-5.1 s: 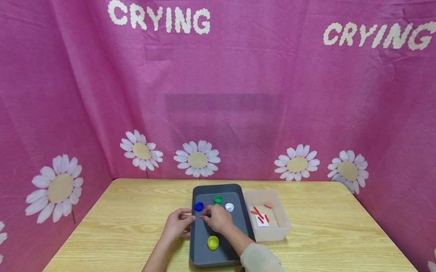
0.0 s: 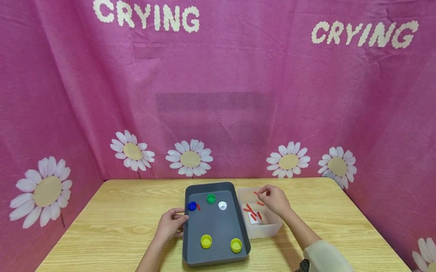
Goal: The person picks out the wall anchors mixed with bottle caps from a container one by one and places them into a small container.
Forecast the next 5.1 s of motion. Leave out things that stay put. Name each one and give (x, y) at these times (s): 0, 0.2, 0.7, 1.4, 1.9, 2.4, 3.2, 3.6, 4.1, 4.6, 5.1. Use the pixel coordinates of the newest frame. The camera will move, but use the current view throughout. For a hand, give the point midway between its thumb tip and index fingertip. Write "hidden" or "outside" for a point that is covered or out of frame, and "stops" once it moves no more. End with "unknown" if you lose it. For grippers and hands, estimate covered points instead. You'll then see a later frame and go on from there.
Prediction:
red plastic wall anchor: (257, 193) (256, 192) (256, 193) (257, 210) stops
right hand: (260, 192) (260, 192) (260, 192) (259, 192) (258, 191) (239, 190) (210, 201) (204, 206) stops

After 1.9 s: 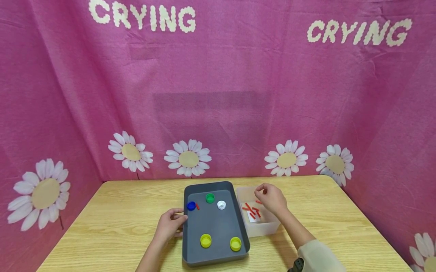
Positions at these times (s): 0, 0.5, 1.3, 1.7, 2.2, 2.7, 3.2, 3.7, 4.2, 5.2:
red plastic wall anchor: (198, 206) (198, 206) (198, 206) (198, 206) (198, 206) (198, 206) (198, 206) (199, 205) (199, 206) (211, 209)
right hand: (256, 190) (238, 189) (209, 201) (203, 205) (202, 207) (201, 204) (200, 204) (203, 203) (204, 203) (217, 206)

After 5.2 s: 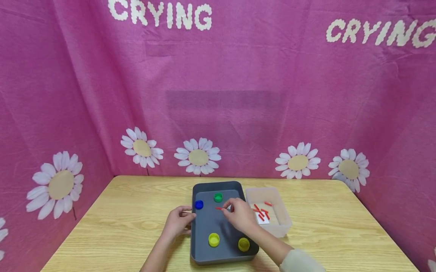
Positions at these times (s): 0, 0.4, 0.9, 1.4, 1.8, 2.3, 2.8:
red plastic wall anchor: (220, 209) (236, 204) (257, 203) (260, 210) (257, 210) stops
right hand: (226, 206) (240, 203) (261, 203) (264, 208) (262, 208) (260, 209) unknown

